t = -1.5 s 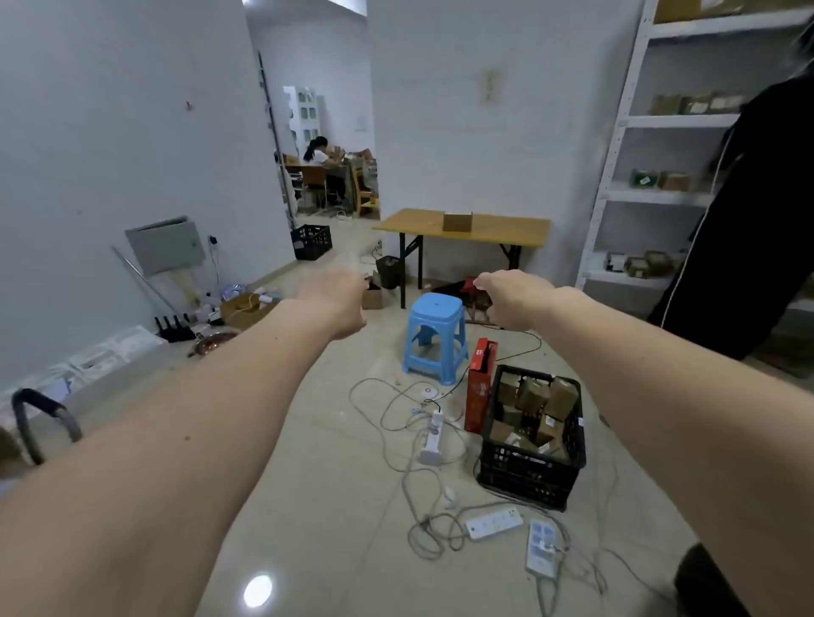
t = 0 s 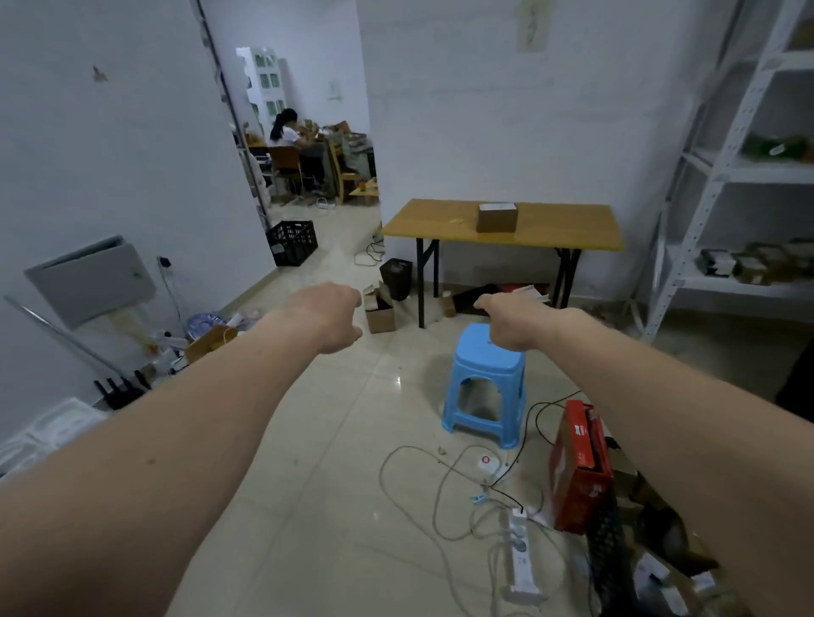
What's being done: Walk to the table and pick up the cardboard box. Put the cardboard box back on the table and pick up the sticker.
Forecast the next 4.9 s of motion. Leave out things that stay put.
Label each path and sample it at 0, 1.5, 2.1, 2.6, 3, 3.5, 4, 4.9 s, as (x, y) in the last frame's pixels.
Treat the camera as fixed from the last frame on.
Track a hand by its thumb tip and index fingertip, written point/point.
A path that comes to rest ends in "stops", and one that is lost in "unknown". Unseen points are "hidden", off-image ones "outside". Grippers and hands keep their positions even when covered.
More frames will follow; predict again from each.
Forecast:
left hand: (360, 327)/(355, 301) (381, 180)/(385, 172) (434, 168)/(437, 164) (457, 171)/(461, 169) (475, 168)/(479, 165) (503, 176)/(505, 174) (498, 189)/(500, 186) (455, 225)/(455, 220)
right hand: (502, 324)/(481, 309) (415, 185)/(418, 179) (459, 171)/(462, 166) (479, 171)/(481, 169) (487, 170)/(489, 168) (511, 179)/(509, 180) (509, 192)/(506, 189) (462, 226)/(462, 217)

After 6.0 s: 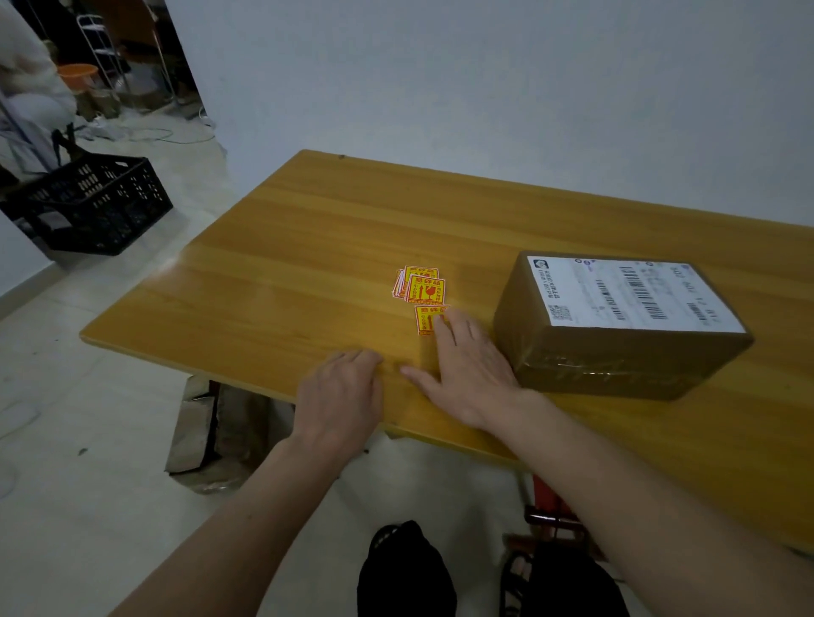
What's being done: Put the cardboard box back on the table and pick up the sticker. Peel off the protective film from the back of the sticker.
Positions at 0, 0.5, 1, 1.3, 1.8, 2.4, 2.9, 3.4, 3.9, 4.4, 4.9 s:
yellow and red fragile sticker: (430, 318) (441, 368) (472, 459) (537, 494) (629, 498) (642, 505) (647, 505) (625, 493) (633, 504) (638, 499) (663, 518)
left hand: (371, 379)/(378, 370) (390, 393)/(389, 358) (419, 469)/(437, 410) (511, 484)/(499, 417) (584, 460)/(589, 450) (593, 512)/(571, 431) (603, 472)/(593, 489) (599, 471)/(537, 432) (603, 475)/(550, 419) (638, 501)/(616, 442) (611, 488)/(618, 481)
right hand: (402, 365)/(436, 310) (413, 413)/(435, 354) (492, 507)/(475, 476) (536, 458)/(525, 462) (654, 473)/(679, 486) (633, 486)/(647, 521) (613, 490)/(614, 516) (626, 483)/(611, 500) (617, 491)/(614, 509) (638, 471)/(632, 496) (633, 474)/(633, 499)

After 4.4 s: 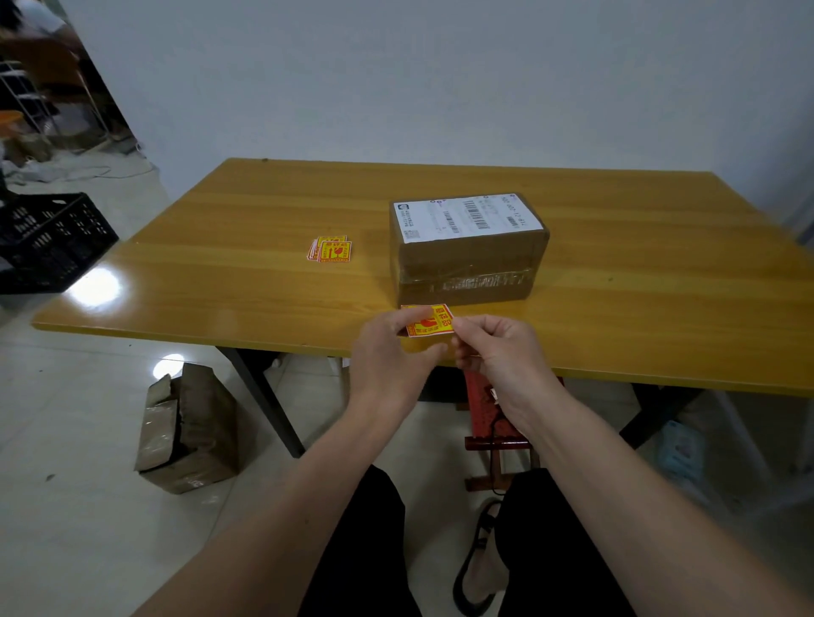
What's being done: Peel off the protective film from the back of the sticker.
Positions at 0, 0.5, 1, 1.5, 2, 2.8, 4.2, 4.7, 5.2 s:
yellow and red fragile sticker: (430, 321) (439, 325) (430, 330) (430, 330) (429, 323) (435, 325) (425, 325) (424, 333) (423, 338)
left hand: (453, 339)/(438, 305) (434, 333)/(434, 325) (433, 334)/(431, 336) (422, 338)/(424, 327) (421, 338)/(426, 320) (425, 336)/(427, 336) (419, 336)/(425, 330) (425, 341)/(429, 331) (429, 341)/(434, 333)
right hand: (451, 320)/(443, 333) (445, 320)/(439, 331) (436, 321)/(431, 336) (447, 317)/(446, 329) (432, 328)/(432, 339) (432, 328)/(429, 341) (431, 328)/(424, 336) (425, 341)/(425, 342) (427, 333)/(429, 337)

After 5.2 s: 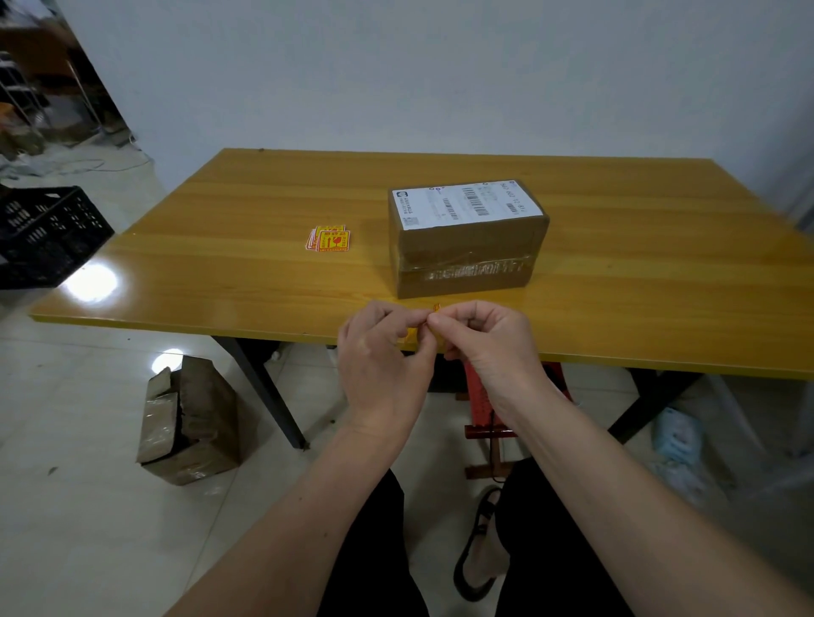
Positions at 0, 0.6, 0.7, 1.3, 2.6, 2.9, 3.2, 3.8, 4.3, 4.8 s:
yellow and red fragile sticker: (424, 323) (426, 326) (427, 326) (430, 329) (442, 317) (446, 326) (443, 321) (437, 310) (426, 304) (492, 297)
white sticker backing film: hidden hidden hidden hidden hidden hidden hidden (451, 305) (467, 302) (569, 279)
left hand: (430, 326)/(434, 318) (431, 321)/(438, 316) (433, 320)/(440, 316) (442, 318)/(447, 311) (431, 327)/(437, 311) (440, 315)/(456, 303) (444, 317)/(451, 313) (423, 308)/(427, 314) (403, 304)/(397, 313) (462, 294)/(462, 297)
right hand: (428, 318)/(430, 322) (425, 315)/(427, 321) (427, 315)/(429, 321) (433, 314)/(433, 322) (439, 323)/(445, 323) (444, 324)/(448, 324) (436, 327)/(445, 333) (447, 329)/(456, 327) (486, 320)/(491, 320) (556, 296)/(561, 298)

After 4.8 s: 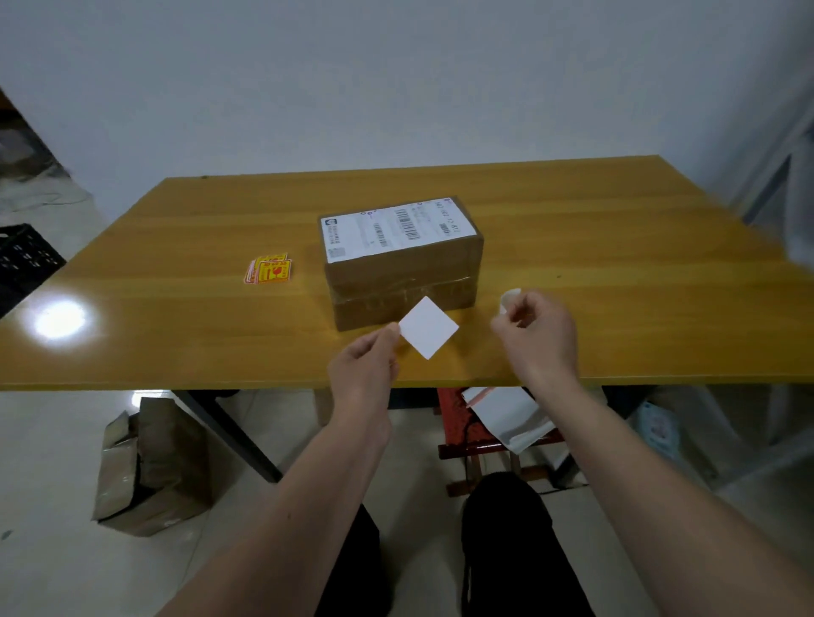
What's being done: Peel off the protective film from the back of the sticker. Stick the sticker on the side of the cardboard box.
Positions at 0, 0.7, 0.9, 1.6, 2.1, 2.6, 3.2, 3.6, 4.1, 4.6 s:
yellow and red fragile sticker: (429, 327) (477, 295) (482, 291) (441, 308) (424, 314) (451, 308) (472, 277) (468, 271) (466, 264) (462, 263)
white sticker backing film: (509, 300) (507, 306) hidden hidden hidden hidden (510, 317) (507, 318) (510, 308) (510, 308)
left hand: (397, 326)/(397, 330) (448, 293)/(453, 294) (455, 294)/(460, 294) (422, 330)/(424, 318) (412, 341)/(410, 324) (443, 308)/(438, 305) (457, 278)/(457, 274) (443, 264)/(430, 230) (451, 262)/(432, 229) (450, 257)/(434, 231)
right hand: (498, 319)/(502, 320) (498, 297)/(507, 326) (509, 284)/(499, 311) (470, 294)/(460, 317) (438, 312)/(439, 322) (463, 309)/(462, 313) (480, 279)/(480, 280) (482, 273)/(477, 270) (481, 264)/(476, 261) (478, 261)/(472, 259)

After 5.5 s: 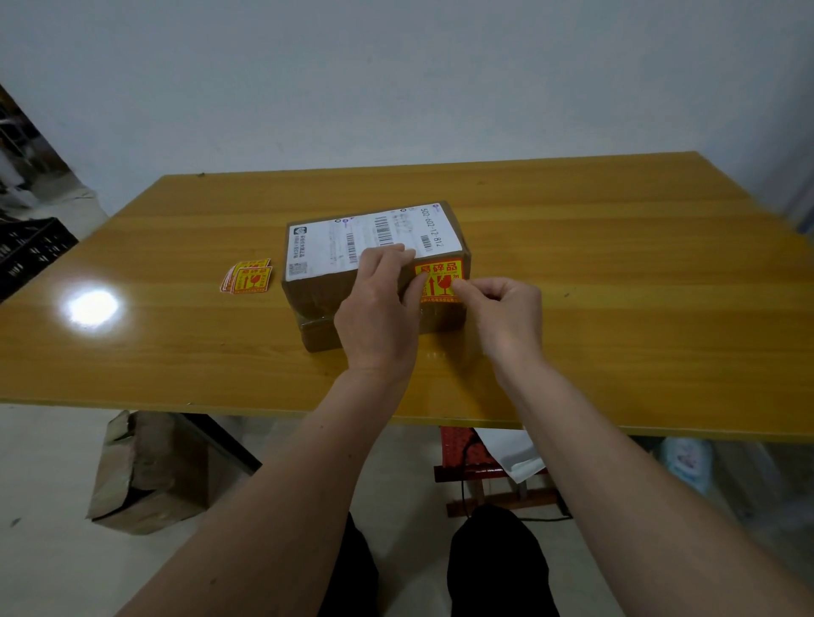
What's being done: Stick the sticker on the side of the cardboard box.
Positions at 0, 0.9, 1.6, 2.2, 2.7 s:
left hand: (424, 272)/(409, 253) (424, 293)/(412, 254) (425, 297)/(410, 256) (420, 272)/(408, 258) (421, 286)/(408, 259)
right hand: (453, 275)/(450, 285) (440, 265)/(465, 249) (450, 288)/(456, 273) (450, 246)/(461, 255) (455, 294)/(470, 281)

